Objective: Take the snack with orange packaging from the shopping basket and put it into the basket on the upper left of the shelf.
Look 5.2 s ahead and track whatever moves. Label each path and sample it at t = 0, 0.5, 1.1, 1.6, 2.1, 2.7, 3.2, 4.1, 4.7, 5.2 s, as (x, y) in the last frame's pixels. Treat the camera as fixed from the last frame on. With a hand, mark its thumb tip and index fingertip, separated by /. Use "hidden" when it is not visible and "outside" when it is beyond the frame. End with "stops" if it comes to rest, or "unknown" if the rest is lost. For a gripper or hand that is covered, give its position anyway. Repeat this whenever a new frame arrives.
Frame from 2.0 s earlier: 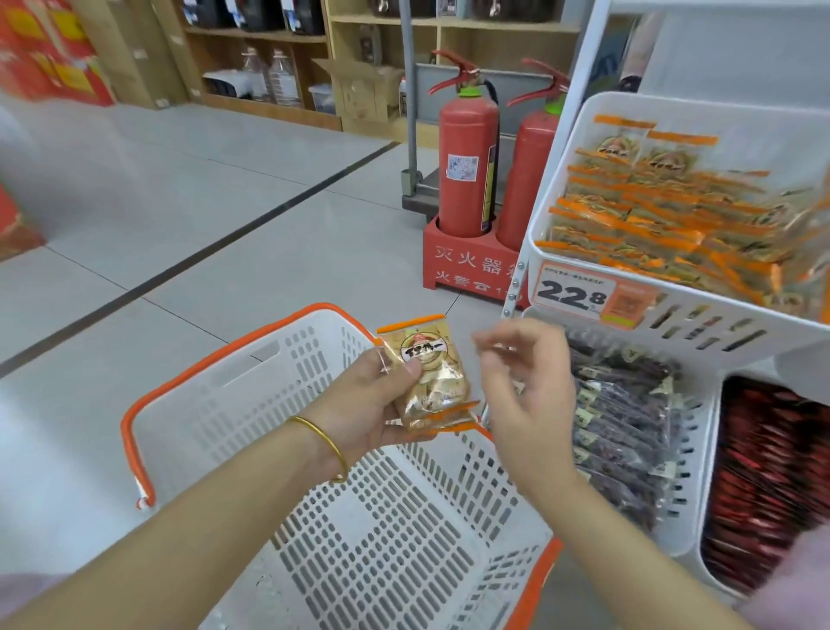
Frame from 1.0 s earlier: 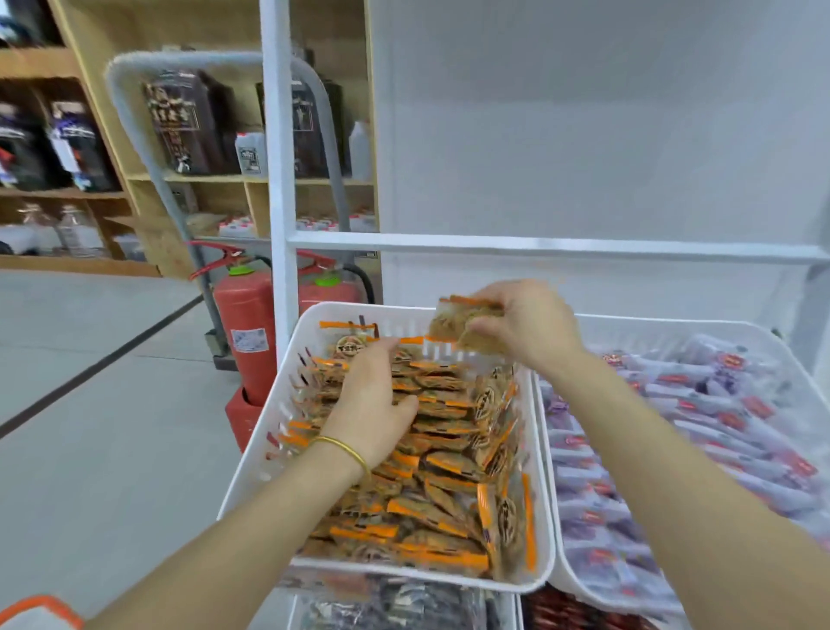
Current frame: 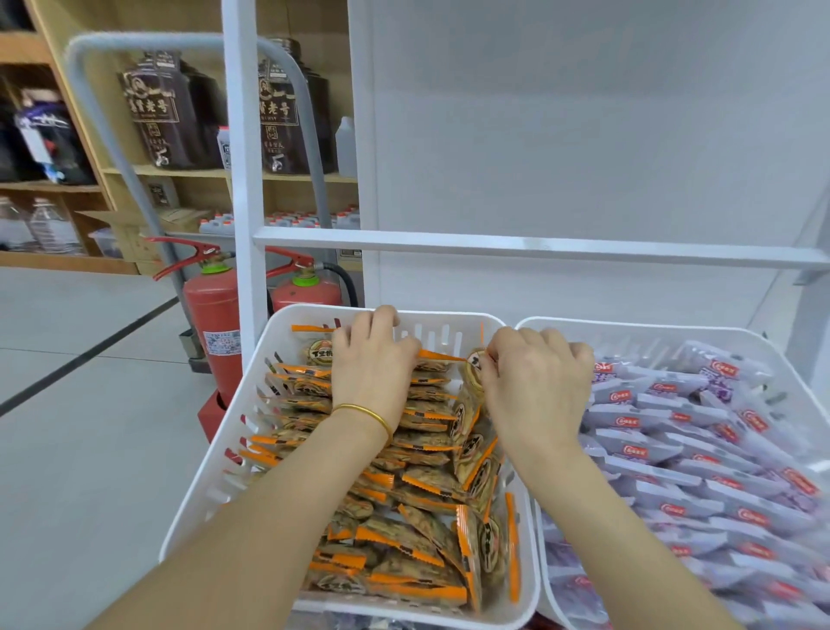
orange-edged clear snack packet: hidden hidden outside outside outside outside (523, 392) (485, 400) (476, 374) (488, 389)
left hand: (395, 382)/(399, 368) (408, 369)/(414, 359) outside outside outside outside/(161, 628) (443, 450)/(453, 406) (443, 411)/(439, 364) (435, 392)/(412, 336) (469, 403)/(476, 400)
right hand: (504, 378)/(504, 373) (472, 385)/(478, 380) outside outside outside outside (520, 367)/(522, 351) (488, 358)/(491, 350) (481, 396)/(455, 371) (549, 392)/(529, 362)

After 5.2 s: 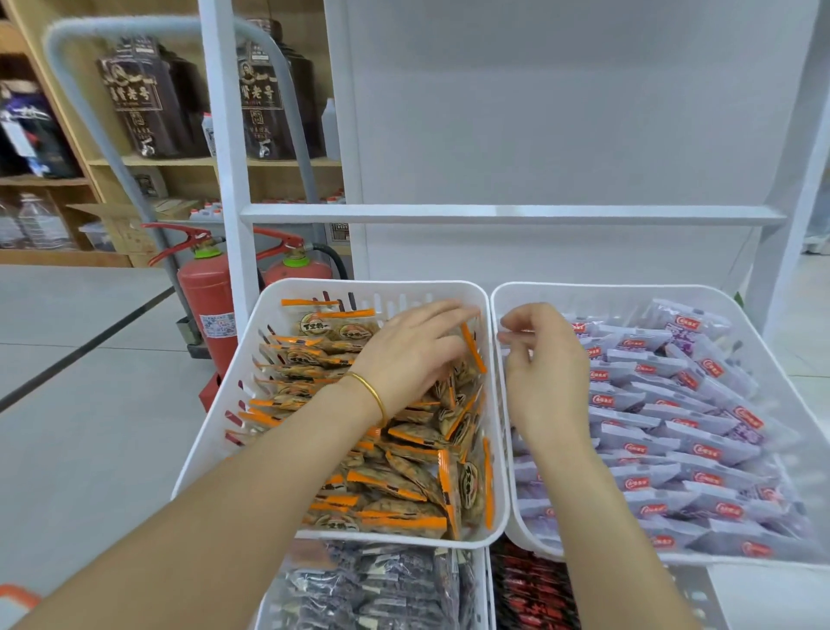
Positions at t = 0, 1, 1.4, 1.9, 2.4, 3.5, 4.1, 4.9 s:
left hand: (449, 361)/(456, 359) (401, 308)/(409, 309) (431, 315)/(440, 312) (465, 408)/(453, 347) (388, 398)/(369, 348) (358, 342)/(363, 328) (351, 324)/(359, 321) (343, 338)/(340, 299)
right hand: (521, 347)/(502, 320) (441, 373)/(443, 363) (442, 365)/(443, 368) (513, 361)/(483, 328) (418, 385)/(427, 332) (384, 348)/(393, 333) (425, 330)/(408, 325) (383, 332)/(389, 301)

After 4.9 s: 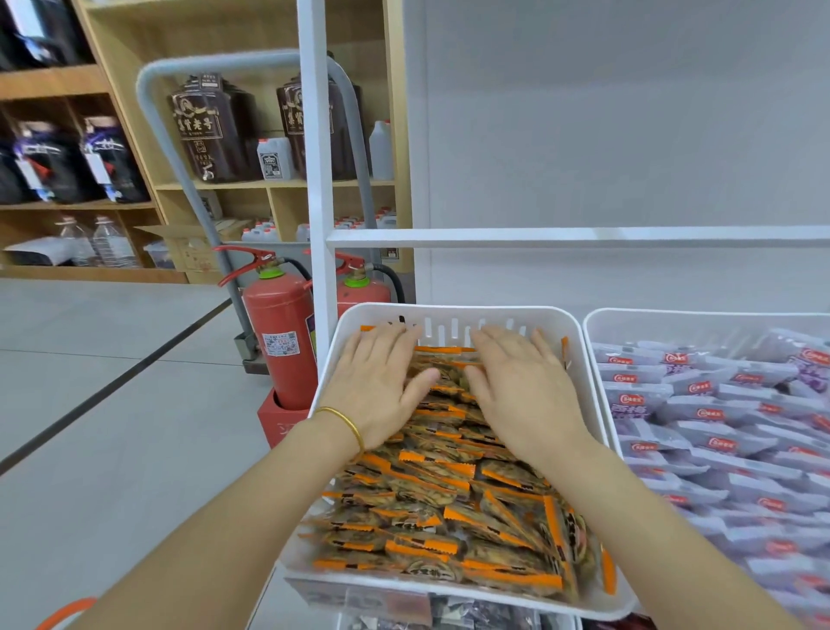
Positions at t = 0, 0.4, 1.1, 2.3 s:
left hand: (431, 367)/(418, 324) (428, 363)/(411, 337) (447, 458)/(439, 402) outside/(630, 559)
right hand: (471, 361)/(472, 327) (449, 381)/(468, 335) (482, 485)/(489, 403) (676, 512)/(686, 414)

